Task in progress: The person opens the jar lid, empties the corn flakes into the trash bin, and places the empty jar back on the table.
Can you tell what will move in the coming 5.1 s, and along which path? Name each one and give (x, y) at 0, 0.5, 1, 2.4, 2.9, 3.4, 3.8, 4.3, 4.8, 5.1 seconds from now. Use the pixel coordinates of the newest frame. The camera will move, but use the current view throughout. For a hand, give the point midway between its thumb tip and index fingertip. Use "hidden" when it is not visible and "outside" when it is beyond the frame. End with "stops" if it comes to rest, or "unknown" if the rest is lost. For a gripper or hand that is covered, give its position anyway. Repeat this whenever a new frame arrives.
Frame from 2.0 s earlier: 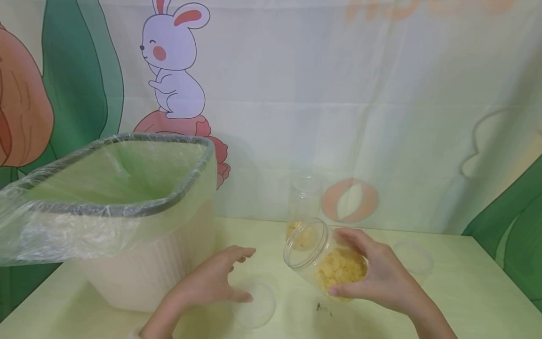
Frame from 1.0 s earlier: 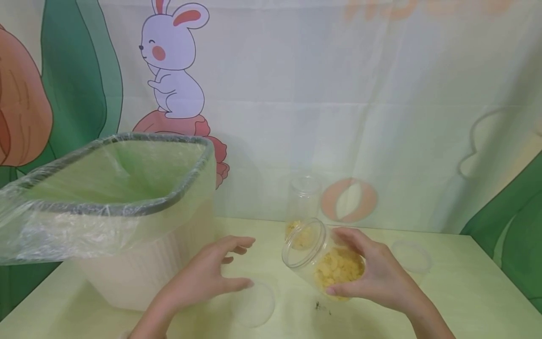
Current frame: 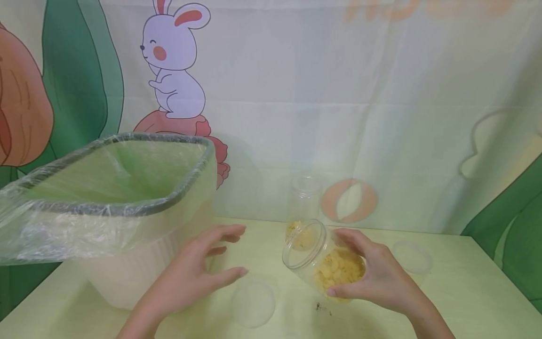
clear plastic jar: (323, 260) (321, 260) (318, 261) (290, 235) (280, 222) (274, 210) (266, 203) (257, 192) (249, 178) (245, 171)
yellow corn flakes: (340, 270) (339, 270) (336, 271) (308, 246) (298, 234) (290, 224) (283, 219) (272, 206) (264, 194) (260, 188)
left hand: (248, 243) (241, 238) (225, 235) unknown
right hand: (324, 253) (322, 254) (320, 255) (296, 232) (287, 219) (281, 209) (274, 202) (265, 192) (256, 179) (253, 172)

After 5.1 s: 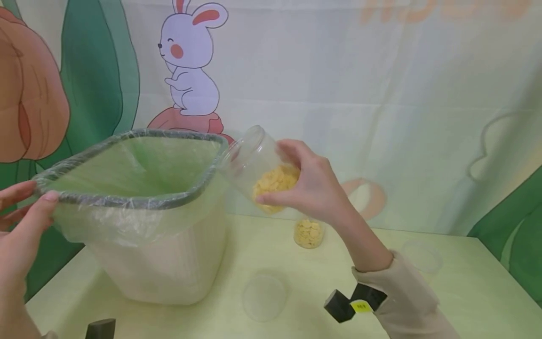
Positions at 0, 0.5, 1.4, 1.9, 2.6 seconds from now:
clear plastic jar: (261, 169) (253, 155) (231, 134) (214, 126) (199, 125)
yellow corn flakes: (275, 186) (268, 171) (245, 152) (228, 144) (206, 145)
right hand: (269, 170) (262, 157) (241, 139) (225, 132) (215, 131)

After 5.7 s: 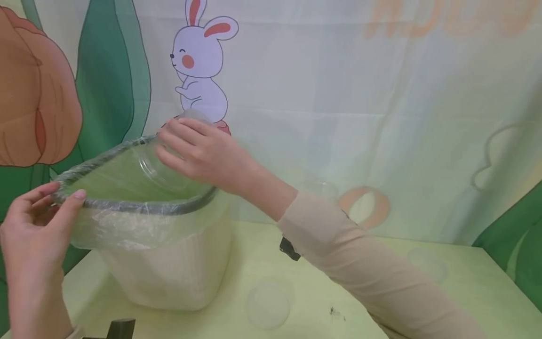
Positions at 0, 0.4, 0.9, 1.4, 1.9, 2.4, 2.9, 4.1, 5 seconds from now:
clear plastic jar: (172, 153) (181, 152) (198, 146) (218, 145) (236, 146) (254, 150) (268, 159) (271, 200) (283, 219)
right hand: (181, 147) (191, 143) (210, 137) (228, 135) (247, 142) (265, 150) (275, 165) (286, 200) (293, 220)

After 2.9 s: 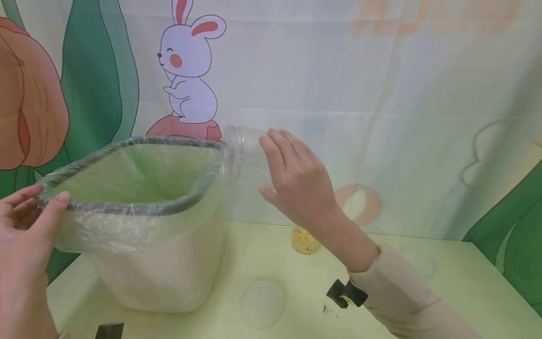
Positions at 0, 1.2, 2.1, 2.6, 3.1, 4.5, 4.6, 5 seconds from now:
clear plastic jar: (257, 158) (260, 199) (273, 218) (279, 225) (280, 230) (270, 245) (268, 245) (263, 247)
right hand: (264, 163) (275, 198) (284, 219) (287, 227) (285, 230) (275, 237) (273, 238) (270, 240)

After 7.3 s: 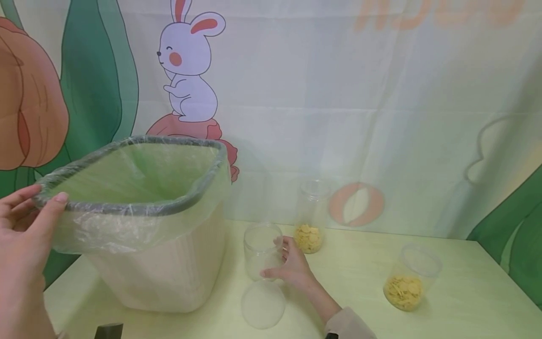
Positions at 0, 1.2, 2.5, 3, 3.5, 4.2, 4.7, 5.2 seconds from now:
clear plastic jar: (263, 252) (267, 252) (280, 253) stops
left hand: (70, 188) (58, 189) unknown
right hand: (270, 247) (273, 248) (310, 229) (321, 223) (319, 224) (314, 223) (312, 219) (308, 221)

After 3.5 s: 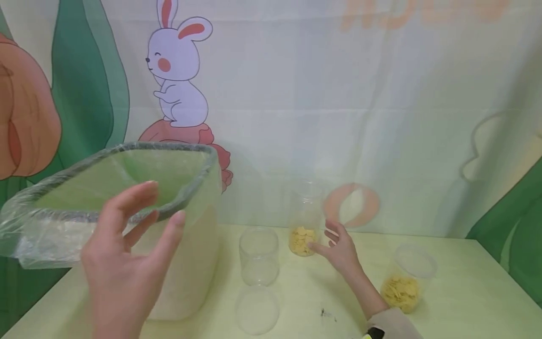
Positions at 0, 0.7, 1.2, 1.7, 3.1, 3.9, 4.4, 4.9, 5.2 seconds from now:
tall clear lidded jar of corn flakes: (305, 218) (305, 218) (306, 218) (306, 219) (311, 227) (317, 242) (318, 244) (316, 244) (318, 240)
left hand: (177, 197) (269, 190) (294, 188) (300, 189) (300, 186) (301, 201) (299, 210) (296, 211) (294, 210)
right hand: (314, 226) (309, 225) (307, 221) (303, 222) (314, 232) (320, 245) (323, 249) stops

